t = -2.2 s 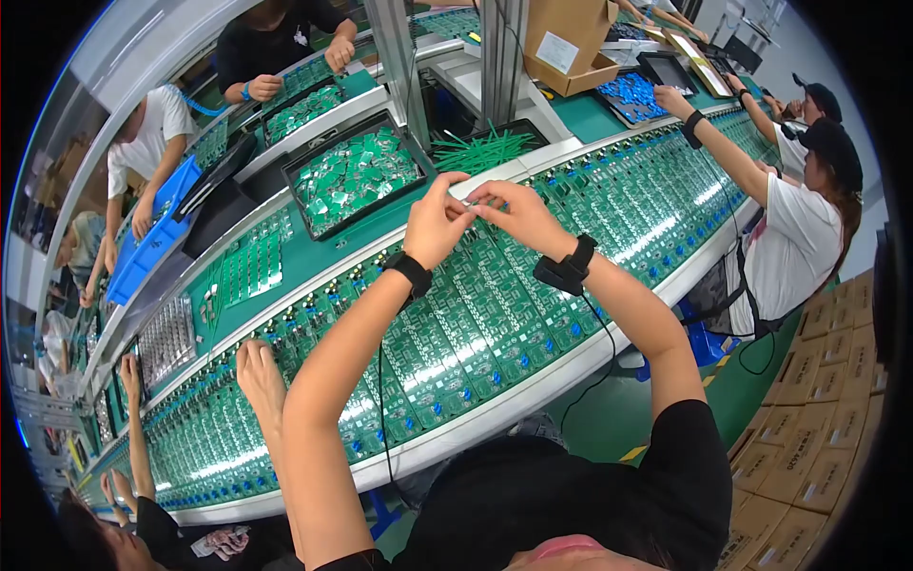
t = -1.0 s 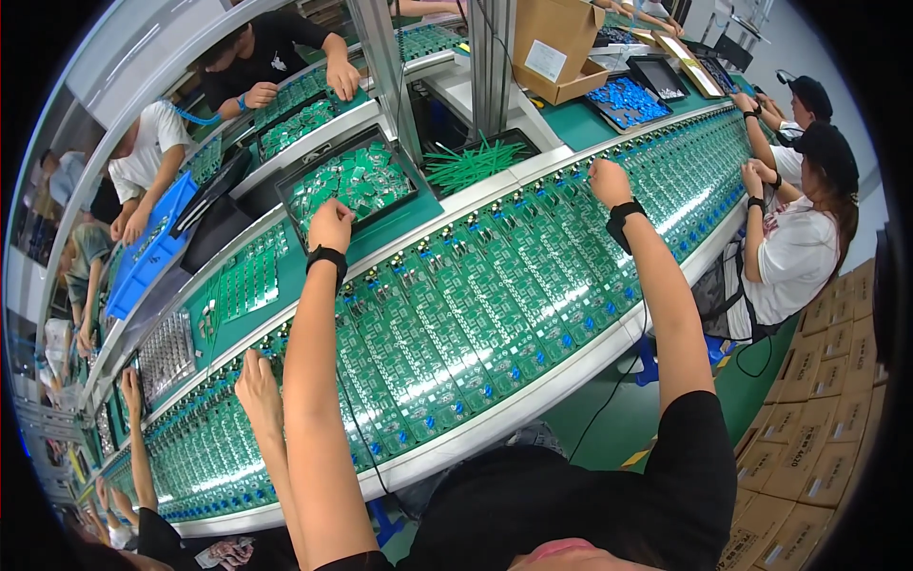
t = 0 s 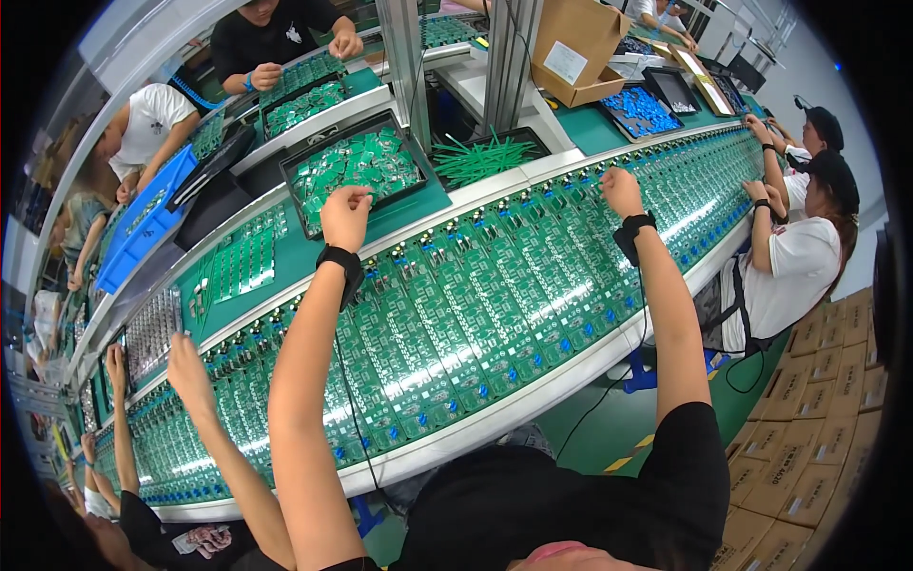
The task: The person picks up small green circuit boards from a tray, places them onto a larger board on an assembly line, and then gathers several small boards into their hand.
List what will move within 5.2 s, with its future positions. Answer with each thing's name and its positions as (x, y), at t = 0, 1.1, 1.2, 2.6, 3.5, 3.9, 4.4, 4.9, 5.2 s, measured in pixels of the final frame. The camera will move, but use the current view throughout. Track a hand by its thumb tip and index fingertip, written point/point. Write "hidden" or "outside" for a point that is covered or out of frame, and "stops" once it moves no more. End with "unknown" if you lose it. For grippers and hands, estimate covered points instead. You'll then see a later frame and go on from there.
small green circuit board: (368, 196) (414, 204) (415, 205) (598, 186) hidden hidden hidden hidden hidden
small green circuit board: hidden hidden hidden hidden (346, 211) (452, 191) (493, 199) (528, 179) (617, 185)
left hand: (369, 198)/(366, 193) (407, 200)/(409, 198) (408, 200)/(410, 198) (346, 201)/(337, 201) (347, 209)/(346, 207) (451, 192)/(451, 188) (490, 202)/(488, 195) (476, 194)/(475, 189) (354, 193)/(344, 187)
right hand: (602, 185)/(604, 182) (600, 181)/(600, 180) (601, 181)/(601, 180) (600, 189)/(598, 185) (590, 180)/(592, 179) (500, 188)/(501, 182) (506, 187)/(495, 189) (537, 184)/(531, 182) (617, 181)/(615, 175)

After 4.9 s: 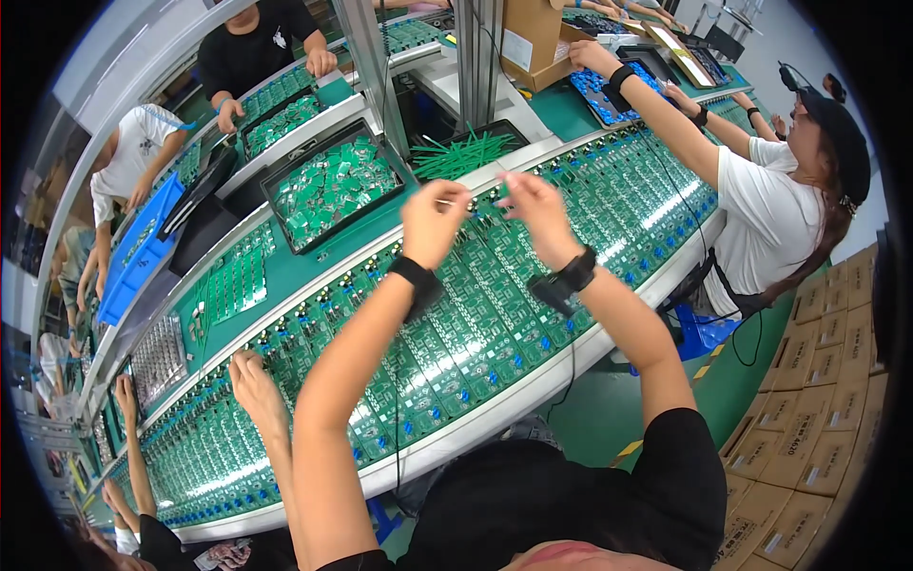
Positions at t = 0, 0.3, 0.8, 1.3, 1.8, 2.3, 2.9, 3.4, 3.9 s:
small green circuit board: (504, 174) (600, 170) (595, 162) hidden hidden hidden hidden hidden hidden
small green circuit board: hidden hidden hidden (346, 208) (344, 199) (369, 196) (484, 185) (586, 168) (586, 167)
left hand: (453, 195)/(452, 190) (337, 204)/(326, 200) (351, 209)/(338, 212) (346, 205)/(335, 207) (346, 198)/(335, 200) (369, 192)/(363, 190) (438, 189)/(437, 190) (338, 212)/(324, 204) (333, 206)/(324, 209)
right hand: (513, 179)/(507, 177) (600, 166)/(597, 160) (600, 165)/(594, 162) (592, 162)/(588, 158) (589, 159)/(589, 157) (589, 154)/(589, 151) (498, 180)/(495, 178) (587, 170)/(590, 168) (585, 169)/(588, 169)

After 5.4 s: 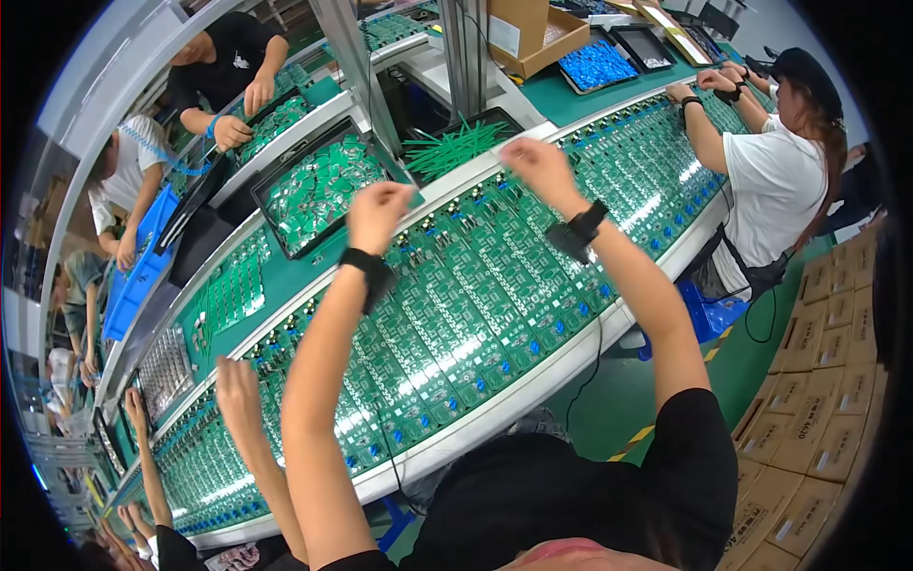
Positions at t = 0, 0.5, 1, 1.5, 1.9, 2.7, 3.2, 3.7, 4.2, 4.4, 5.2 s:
small green circuit board: (415, 198) (597, 145) (603, 140) hidden hidden hidden hidden hidden hidden hidden hidden
small green circuit board: hidden hidden hidden (322, 218) (342, 190) (425, 186) (532, 149) (590, 148) (586, 144) hidden hidden
small green circuit board: hidden hidden hidden hidden hidden hidden hidden hidden hidden (334, 211) (421, 176)
left hand: (401, 192)/(399, 192) (330, 216)/(317, 212) (323, 219)/(316, 219) (322, 218)/(319, 218) (338, 187)/(339, 181) (419, 185)/(420, 188) (384, 176)/(376, 177) (339, 210)/(327, 209) (338, 211)/(328, 208) (335, 209)/(327, 209) (408, 180)/(408, 175)
right hand: (510, 155)/(510, 151) (602, 145)/(598, 142) (606, 144)/(602, 141) (602, 144)/(599, 141) (597, 138)/(596, 137) (473, 166)/(475, 160) (542, 144)/(540, 144) (594, 154)/(590, 147) (595, 150)/(589, 144) (595, 151)/(589, 146) (516, 149)/(517, 140)

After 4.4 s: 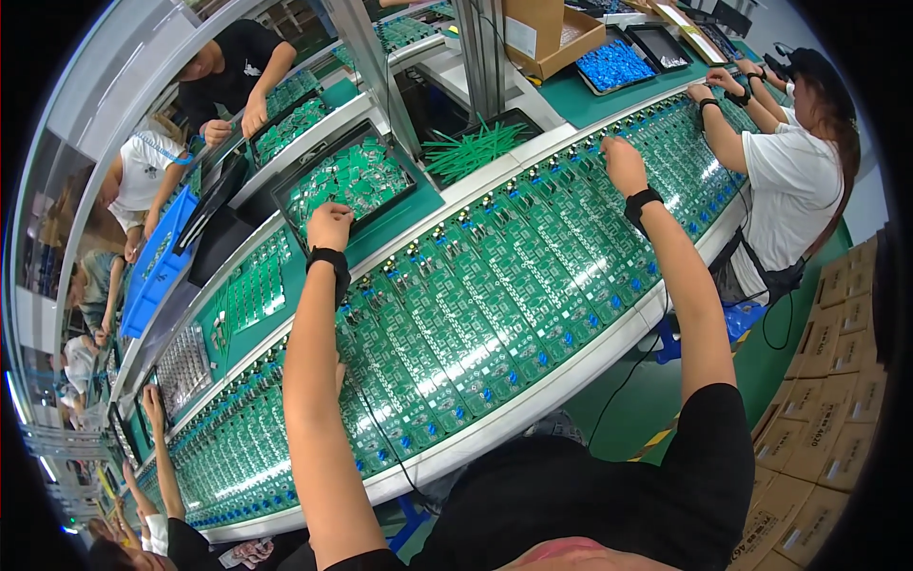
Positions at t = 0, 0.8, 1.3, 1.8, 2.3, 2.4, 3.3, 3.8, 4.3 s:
small green circuit board: (349, 216) (434, 183) (584, 133) (622, 141) (621, 141) (622, 141) hidden hidden hidden
small green circuit board: hidden hidden hidden hidden hidden (345, 214) (345, 202) (418, 187) (474, 180)
left hand: (350, 214)/(343, 213) (421, 188)/(422, 182) (366, 201)/(359, 197) (354, 218)/(347, 217) (345, 221)/(342, 218) (342, 217)/(340, 215) (343, 199)/(340, 199) (417, 190)/(416, 183) (469, 194)/(467, 185)
right hand: (611, 155)/(605, 149) (530, 155)/(531, 146) (583, 137)/(584, 131) (627, 140)/(625, 140) (626, 141)/(623, 141) (628, 142)/(625, 142) (613, 140)/(614, 138) (526, 142)/(525, 153) (484, 172)/(479, 185)

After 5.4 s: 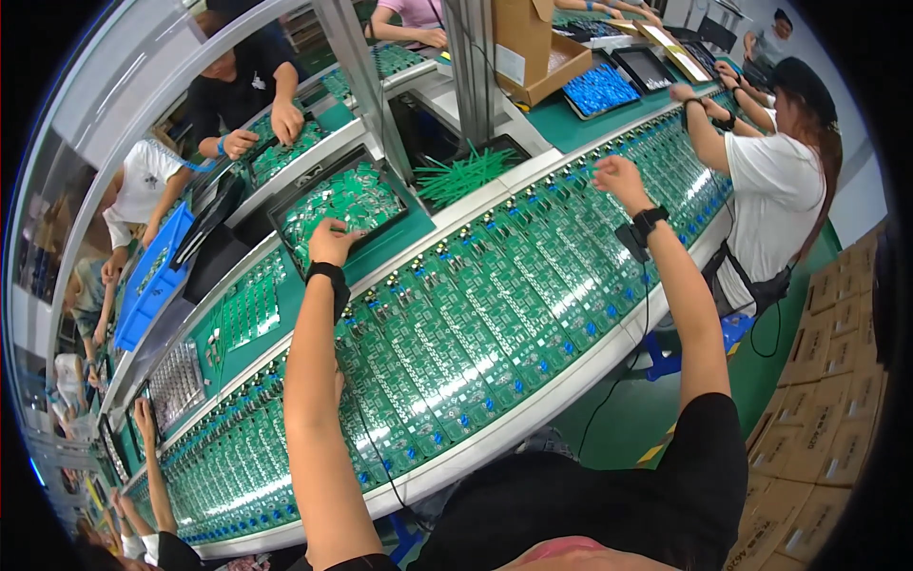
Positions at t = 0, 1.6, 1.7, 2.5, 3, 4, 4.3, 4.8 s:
small green circuit board: hidden (349, 233) (349, 234) (462, 213) (488, 223) (508, 213) (599, 160) (614, 163)
small green circuit board: hidden hidden hidden (455, 217) (483, 223) (486, 211) (445, 240) (475, 292)
left hand: (359, 234)/(345, 230) (349, 229)/(343, 228) (349, 229)/(343, 228) (445, 211)/(446, 211) (486, 230)/(482, 218) (482, 214)/(479, 212) (442, 234)/(450, 243) (467, 287)/(473, 302)
right hand: (596, 174)/(596, 168) (599, 171)/(599, 169) (598, 170)/(598, 168) (470, 212)/(471, 205) (494, 228)/(488, 209) (521, 208)/(509, 207) (604, 159)/(602, 155) (613, 168)/(612, 163)

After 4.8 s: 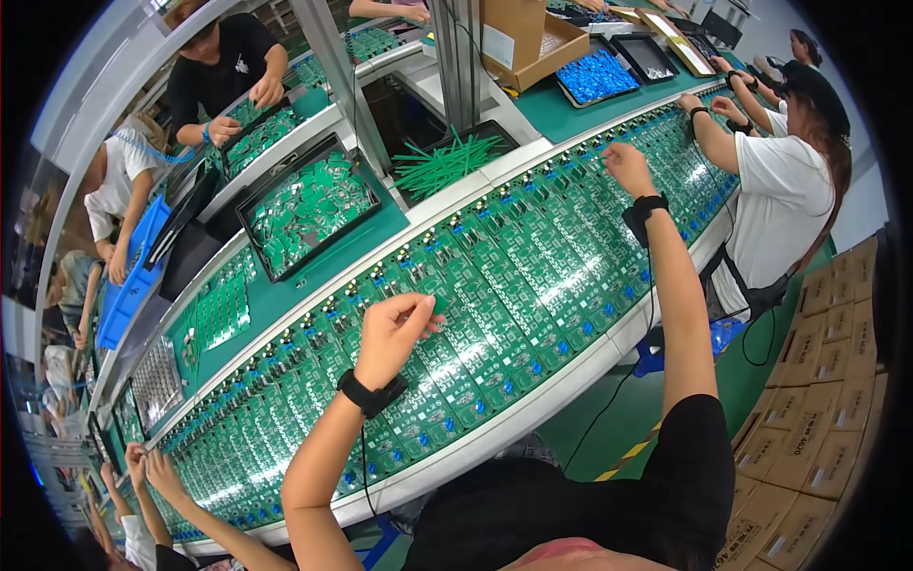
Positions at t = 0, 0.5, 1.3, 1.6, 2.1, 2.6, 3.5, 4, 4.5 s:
small green circuit board: (438, 304) (434, 310) (465, 269) (473, 255) (596, 171) (600, 163) hidden hidden hidden
small green circuit board: hidden hidden hidden hidden hidden hidden (298, 251) (309, 245) (360, 241)
left hand: (429, 300)/(436, 314) (427, 307)/(435, 320) (462, 280)/(466, 278) (477, 269)/(472, 253) (331, 231)/(325, 221) (312, 241)/(306, 238) (297, 247)/(294, 250) (306, 237)/(308, 241) (348, 241)/(352, 238)
right hand: (605, 163)/(605, 157) (607, 160)/(604, 155) (520, 209)/(515, 189) (480, 265)/(477, 243) (594, 172)/(592, 164) (603, 165)/(603, 161) (596, 162)/(591, 160) (592, 159)/(587, 160) (568, 158)/(567, 149)

